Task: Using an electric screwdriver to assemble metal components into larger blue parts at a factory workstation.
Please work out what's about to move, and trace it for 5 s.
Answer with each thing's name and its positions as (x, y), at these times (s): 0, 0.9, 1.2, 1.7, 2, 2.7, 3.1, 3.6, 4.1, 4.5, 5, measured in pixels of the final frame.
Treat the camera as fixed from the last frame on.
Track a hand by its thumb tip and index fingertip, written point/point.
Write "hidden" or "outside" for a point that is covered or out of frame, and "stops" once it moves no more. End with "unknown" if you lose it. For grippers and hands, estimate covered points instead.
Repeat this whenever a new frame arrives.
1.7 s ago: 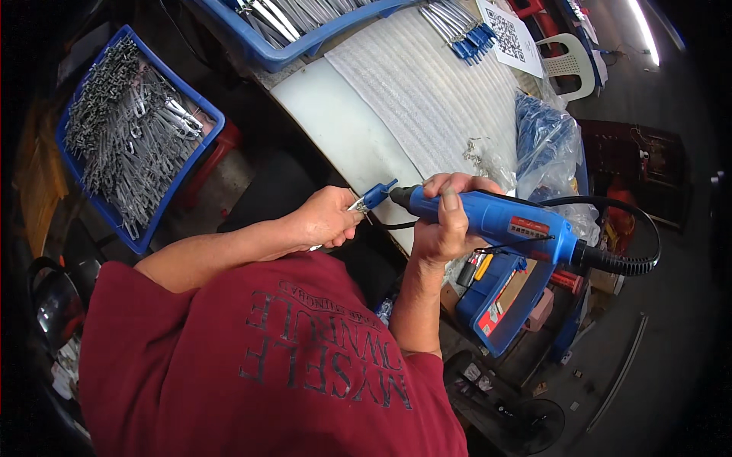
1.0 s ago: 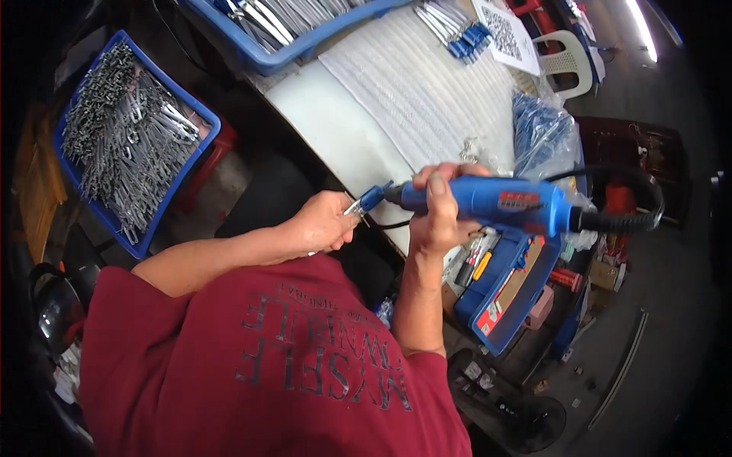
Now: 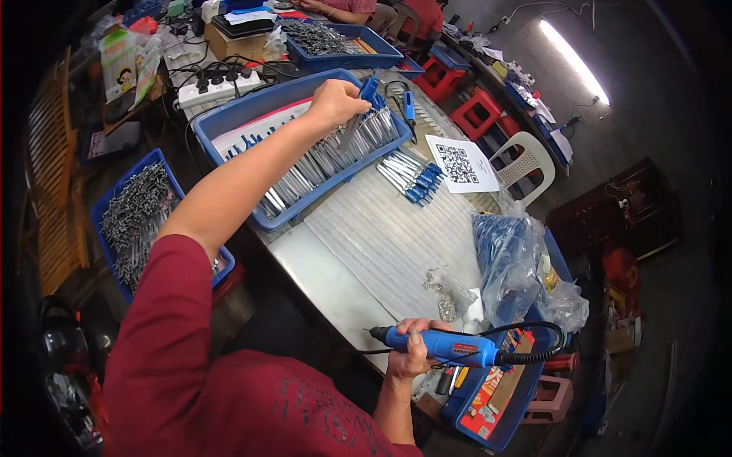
blue electric screwdriver: (444, 346) (445, 340) (445, 342) (449, 346) (449, 346) (448, 352) (451, 352) (444, 353) (432, 345) (428, 342) (422, 329)
metal drawing compass with blue head: hidden hidden hidden hidden (396, 189) (397, 203) (341, 318) (333, 333) stops
left hand: (370, 107)/(365, 109) (352, 107)/(348, 111) (354, 112)/(351, 111) (395, 183)/(398, 181) (392, 186)/(396, 180) (395, 210)/(391, 209) (340, 322)/(336, 330) (332, 340)/(329, 347) stops
right hand: (414, 337)/(443, 321) (419, 333)/(442, 318) (418, 334)/(442, 319) (418, 338)/(442, 323) (419, 337)/(441, 323) (418, 341)/(443, 328) (422, 341)/(449, 325) (413, 342)/(440, 324) (402, 335)/(429, 315) (397, 332)/(426, 312) (384, 313)/(414, 301)

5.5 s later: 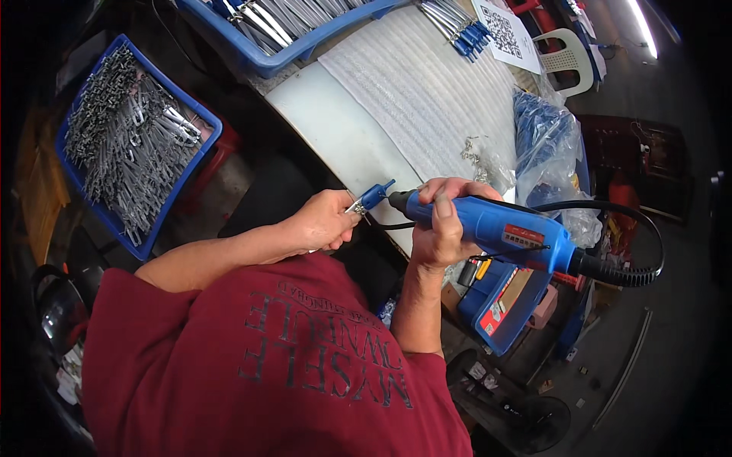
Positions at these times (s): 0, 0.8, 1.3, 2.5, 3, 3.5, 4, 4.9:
blue electric screwdriver: (489, 226) (489, 219) (486, 196) (492, 244) (490, 241) stops
metal drawing compass with blue head: (357, 206) (357, 206) (357, 208) (338, 22) outside outside outside outside
left hand: (357, 218)/(360, 223) (357, 218)/(361, 222) (358, 219)/(360, 225) (339, 38)/(344, 21) outside outside outside outside
right hand: (440, 197)/(485, 177) (443, 195)/(486, 175) (423, 170)/(461, 160) (463, 225)/(494, 210) (458, 222)/(489, 206) stops

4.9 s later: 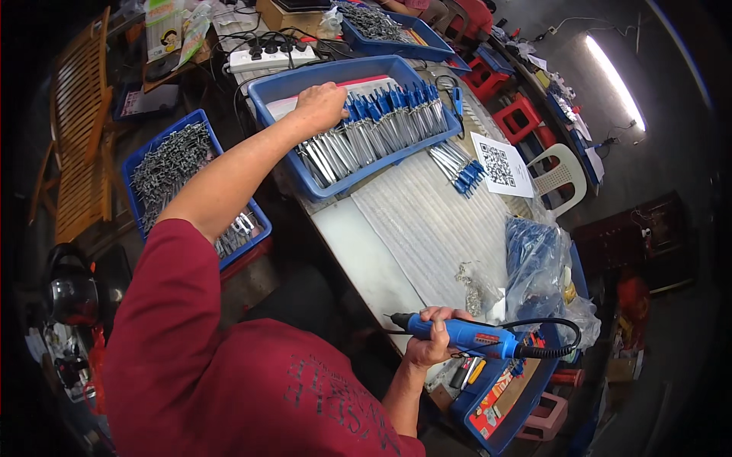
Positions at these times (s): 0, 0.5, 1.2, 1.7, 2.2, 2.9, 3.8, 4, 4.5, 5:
blue electric screwdriver: (465, 336) (466, 337) (468, 335) (470, 332) (471, 332) (477, 335) (475, 345) (476, 345) (477, 348) (472, 340)
metal drawing compass with blue head: hidden hidden hidden (449, 171) (455, 183) (380, 300) (374, 308) (371, 310) stops
left hand: (343, 114)/(336, 99) (411, 138)/(412, 125) (443, 167)/(448, 164) (446, 172)/(449, 167) (455, 190)/(455, 185) (380, 307)/(375, 313) (373, 316)/(367, 324) (369, 316)/(366, 323) stops
right hand: (439, 322)/(464, 309) (441, 323)/(467, 311) (441, 323)/(463, 312) (441, 320)/(462, 311) (445, 321)/(467, 310) (460, 322)/(479, 313) (458, 329)/(479, 319) (455, 331)/(480, 319) (456, 335)/(481, 321) (446, 325)/(477, 312)

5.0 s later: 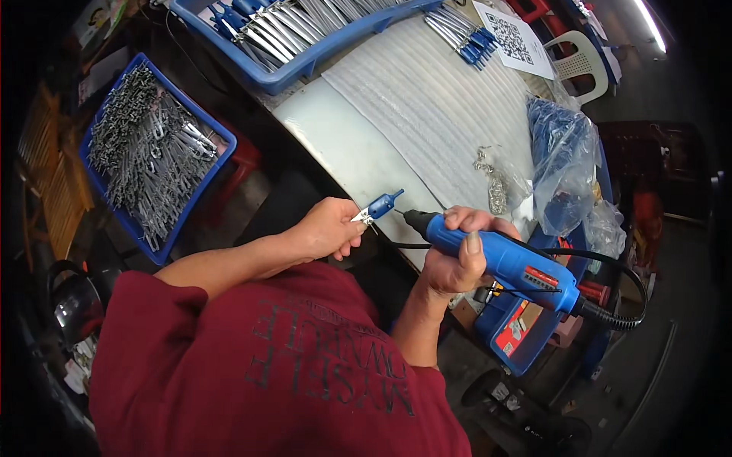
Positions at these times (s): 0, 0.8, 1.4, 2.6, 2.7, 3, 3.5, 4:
blue electric screwdriver: (506, 262) (503, 254) (494, 228) (487, 220) (486, 220) (489, 203) (501, 224) (515, 251)
metal drawing compass with blue head: (364, 216) (364, 217) (365, 218) (367, 216) (367, 217) (365, 220) (368, 215) (358, 87)
right hand: (470, 239)/(510, 219) (465, 236)/(505, 211) (440, 193)/(487, 181) (435, 192)/(478, 172) (435, 190)/(477, 170) (425, 173)/(470, 159) (445, 195)/(491, 179) (480, 229)/(516, 213)

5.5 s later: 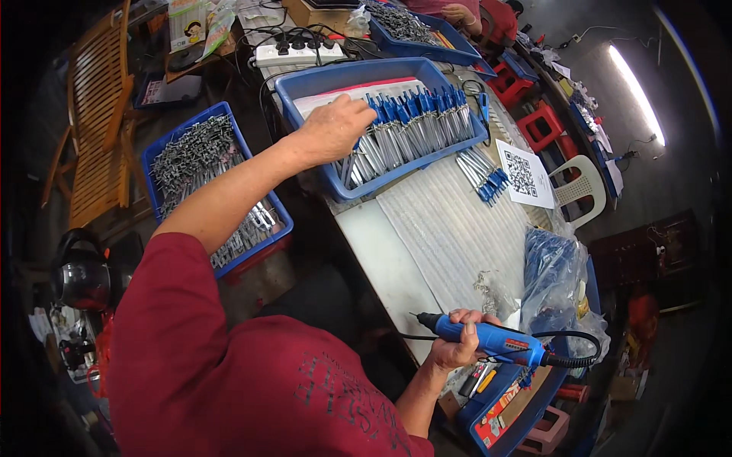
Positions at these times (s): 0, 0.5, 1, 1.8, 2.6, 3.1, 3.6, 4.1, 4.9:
blue electric screwdriver: (489, 340) (491, 341) (492, 340) (491, 344) (489, 344) (489, 346) (493, 355) (494, 352) (489, 342)
metal drawing compass with blue head: (356, 135) (350, 148) (338, 148) hidden hidden hidden hidden hidden hidden
metal drawing compass with blue head: hidden hidden hidden hidden hidden (487, 175) (424, 279) (383, 311) (383, 311)
left hand: (359, 130)/(365, 120) (359, 146)/(363, 136) (347, 131)/(345, 124) (468, 191)/(469, 182) (471, 169)/(476, 167) (479, 175)/(483, 172) (421, 286)/(420, 289) (382, 317)/(377, 324) (382, 319)/(376, 327)
right hand: (470, 325)/(493, 314) (469, 327)/(498, 314) (471, 325)/(493, 315) (468, 331)/(493, 319) (467, 335)/(484, 323) (467, 335)/(485, 324) (473, 340)/(495, 329) (473, 334)/(496, 324) (465, 327)/(492, 314)

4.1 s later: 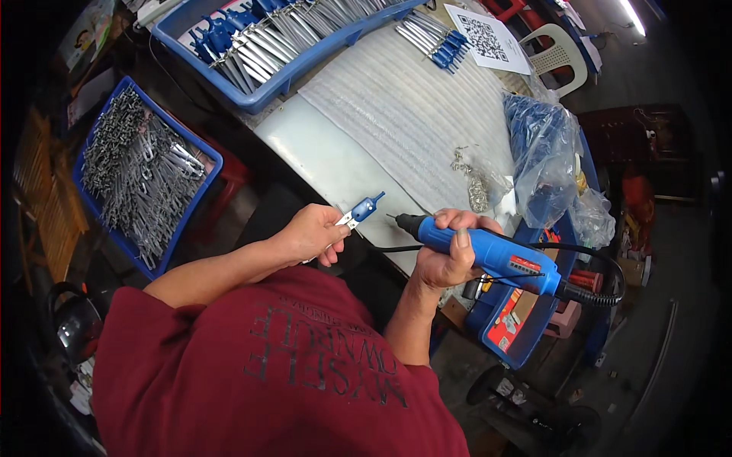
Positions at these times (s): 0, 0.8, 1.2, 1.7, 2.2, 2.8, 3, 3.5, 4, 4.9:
blue electric screwdriver: (492, 254) (483, 243) (479, 240) (476, 237) (466, 214) (466, 216) (462, 210) (460, 202) (466, 197) (486, 243)
metal drawing compass with blue head: (347, 222) (346, 223) (346, 223) (347, 223) (350, 224) (348, 222) (349, 221) (350, 224) (349, 221) (274, 11)
left hand: (347, 229)/(345, 239) (347, 232)/(342, 244) (347, 232)/(343, 244) (348, 235)/(347, 244) (350, 233)/(345, 245) (351, 232)/(345, 242) (351, 231)/(346, 242) (349, 234)/(346, 246) (348, 232)/(347, 241) (281, 15)/(278, 3)
right hand: (460, 233)/(488, 216) (446, 226)/(479, 203) (440, 224)/(474, 200) (434, 221)/(469, 196) (413, 189)/(455, 174) (419, 195)/(458, 173) (416, 192)/(456, 169) (405, 182)/(444, 166) (407, 181)/(448, 161) (449, 228)/(487, 205)

